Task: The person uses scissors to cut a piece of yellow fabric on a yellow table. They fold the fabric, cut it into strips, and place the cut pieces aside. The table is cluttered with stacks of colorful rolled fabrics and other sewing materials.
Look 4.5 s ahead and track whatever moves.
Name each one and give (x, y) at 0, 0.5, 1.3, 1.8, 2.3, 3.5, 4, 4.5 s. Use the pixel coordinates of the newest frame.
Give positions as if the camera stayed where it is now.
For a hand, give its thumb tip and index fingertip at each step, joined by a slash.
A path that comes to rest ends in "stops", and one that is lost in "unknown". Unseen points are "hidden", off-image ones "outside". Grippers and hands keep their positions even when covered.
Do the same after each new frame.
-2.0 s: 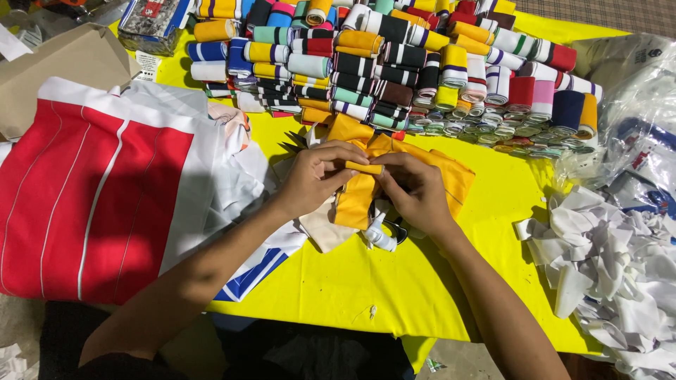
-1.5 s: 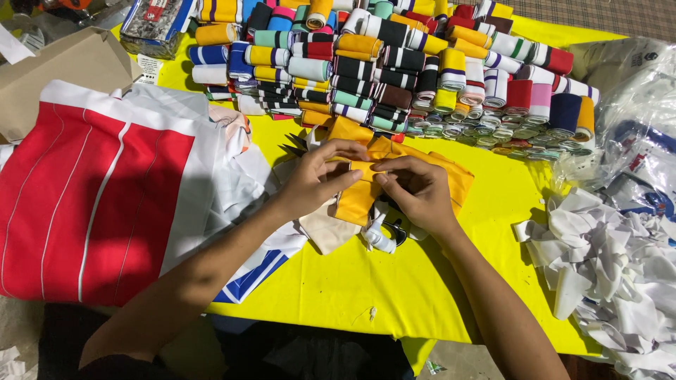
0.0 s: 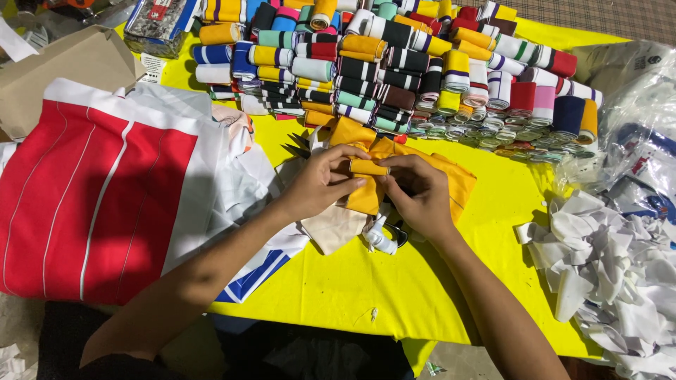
rolled yellow fabric strip: (368, 169) (370, 172) (367, 174) (367, 171) (370, 169) (261, 73) (213, 55) (225, 53)
left hand: (367, 181)/(370, 151) (365, 176)/(371, 154) (360, 178)/(370, 162) (368, 180)/(372, 160) (367, 176)/(371, 153) (258, 84)/(256, 71) (212, 69)/(206, 61) (230, 74)/(222, 58)
right hand: (380, 172)/(378, 159) (391, 175)/(383, 165) (376, 178)/(379, 165) (380, 178)/(383, 151) (376, 178)/(379, 161) (276, 67)/(259, 44) (220, 37)/(210, 40) (243, 41)/(235, 47)

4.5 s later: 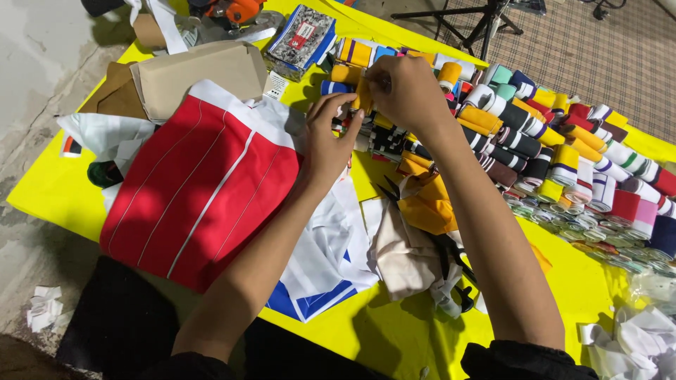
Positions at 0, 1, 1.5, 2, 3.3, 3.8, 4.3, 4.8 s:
rolled yellow fabric strip: (363, 94) (371, 96) (371, 96) (363, 97) (377, 99) stops
yellow pinstriped fabric piece: (428, 204) (428, 204) (428, 204) (428, 204) (463, 211) (459, 207) (442, 218) (449, 214)
large scissors with cloth-wrapped handle: (448, 259) (448, 259) (448, 259) (448, 259) (448, 259) (440, 237) (450, 262) (449, 261)
left hand: (359, 112)/(358, 97) (354, 114)/(357, 102) (352, 114)/(357, 102) (345, 118)/(350, 95) (423, 213)/(425, 212) (412, 168)/(415, 163) (396, 155)/(400, 143) (448, 262)/(468, 234)
right hand: (378, 86)/(368, 89) (367, 110)/(369, 90) (370, 106)/(369, 86) (363, 103)/(369, 92) (457, 250)/(468, 240) (457, 259)/(475, 252) (456, 272)/(472, 266) (474, 248)/(476, 243)

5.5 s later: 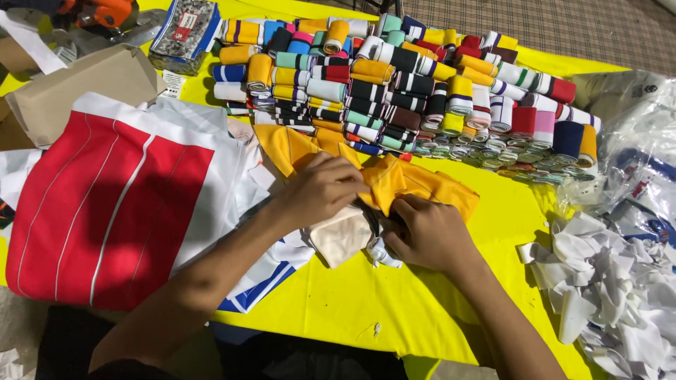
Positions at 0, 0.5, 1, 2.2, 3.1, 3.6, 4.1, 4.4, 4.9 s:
yellow pinstriped fabric piece: (378, 179) (387, 176) (383, 174) (355, 179) (349, 164) (338, 175) (345, 172) (326, 167) (332, 186)
large scissors with cloth-wrapped handle: (380, 220) (368, 212) (380, 225) (405, 171) (410, 167) (422, 161) (421, 168) (414, 166) (399, 173)
cream fabric piece: (339, 234) (341, 189) (340, 200) (326, 250) stops
left hand: (360, 194)/(367, 191) (315, 140)/(326, 135) (325, 142)/(321, 154) (330, 155)/(337, 158) (345, 169)/(350, 170) (376, 239)/(368, 233) (364, 211)/(364, 207) (364, 225)/(391, 182) (331, 227)/(304, 216)
right hand: (388, 237)/(400, 218) (394, 264)/(394, 231) (406, 261)/(405, 240) (418, 246)/(399, 207) (401, 204)/(394, 194) (391, 214)/(404, 193) (388, 222)/(400, 197) (395, 225)/(396, 202) (397, 212)/(393, 198)

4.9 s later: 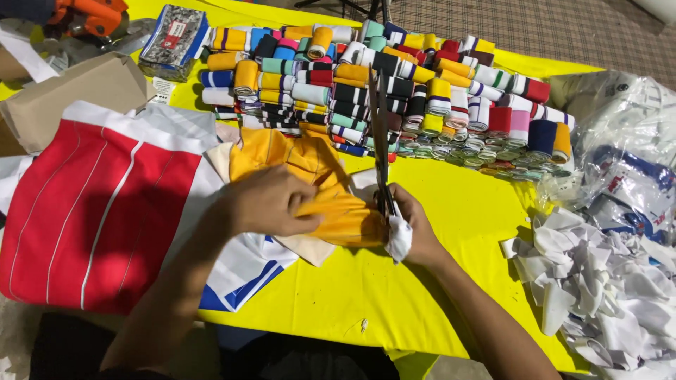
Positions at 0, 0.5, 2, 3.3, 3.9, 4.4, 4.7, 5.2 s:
yellow pinstriped fabric piece: (317, 185) (305, 170) (291, 167) (292, 191) (288, 185) stops
large scissors with cloth-wrapped handle: (381, 171) (387, 167) (404, 160) (407, 208) (395, 215) stops
left hand: (316, 225)/(290, 214) (357, 218)/(357, 203) (349, 200)/(357, 183) (326, 178)/(331, 153) (333, 199)/(345, 172) (334, 207)/(350, 180) (335, 206)/(351, 178) (337, 203)/(350, 173)
right hand: (381, 210)/(377, 196) (386, 206)/(386, 190) (368, 210)/(382, 194) (440, 247)/(424, 234) (434, 246)/(436, 244) (432, 251)/(435, 247) stops

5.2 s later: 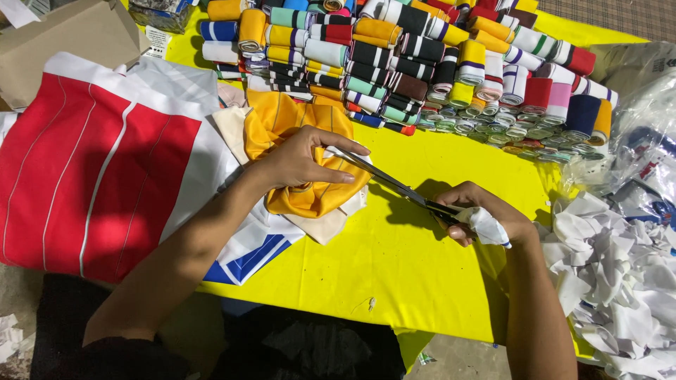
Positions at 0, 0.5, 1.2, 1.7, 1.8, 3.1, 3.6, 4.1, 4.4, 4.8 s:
right hand: (446, 232)/(453, 232) (446, 230)/(456, 235) (439, 231)/(455, 237) (440, 236)/(455, 239) (439, 235)/(452, 238) (439, 237)/(452, 240) (435, 237)/(450, 240) stops

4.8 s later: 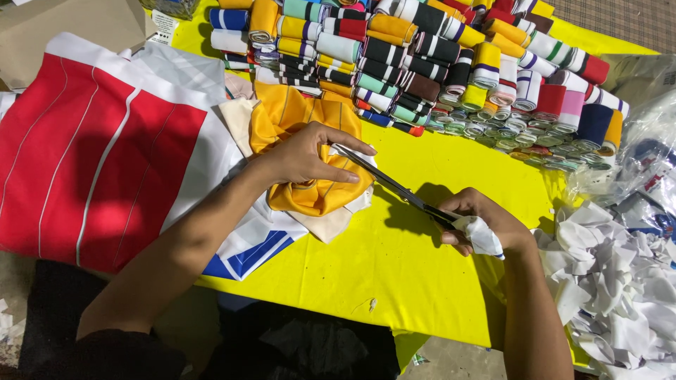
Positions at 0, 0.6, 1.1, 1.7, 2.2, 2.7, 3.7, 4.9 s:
left hand: (354, 181)/(372, 147) (354, 181)/(372, 147) (355, 182)/(372, 148) (352, 182)/(371, 147) (356, 177)/(373, 141) (353, 168)/(369, 132) (348, 153)/(362, 117) (349, 152)/(361, 118)
right hand: (436, 239)/(454, 245) (436, 235)/(454, 244) (435, 236)/(457, 245) (435, 239)/(458, 245) (435, 237)/(452, 244) (434, 235)/(450, 242) (437, 237)/(444, 230) (436, 233)/(448, 229)

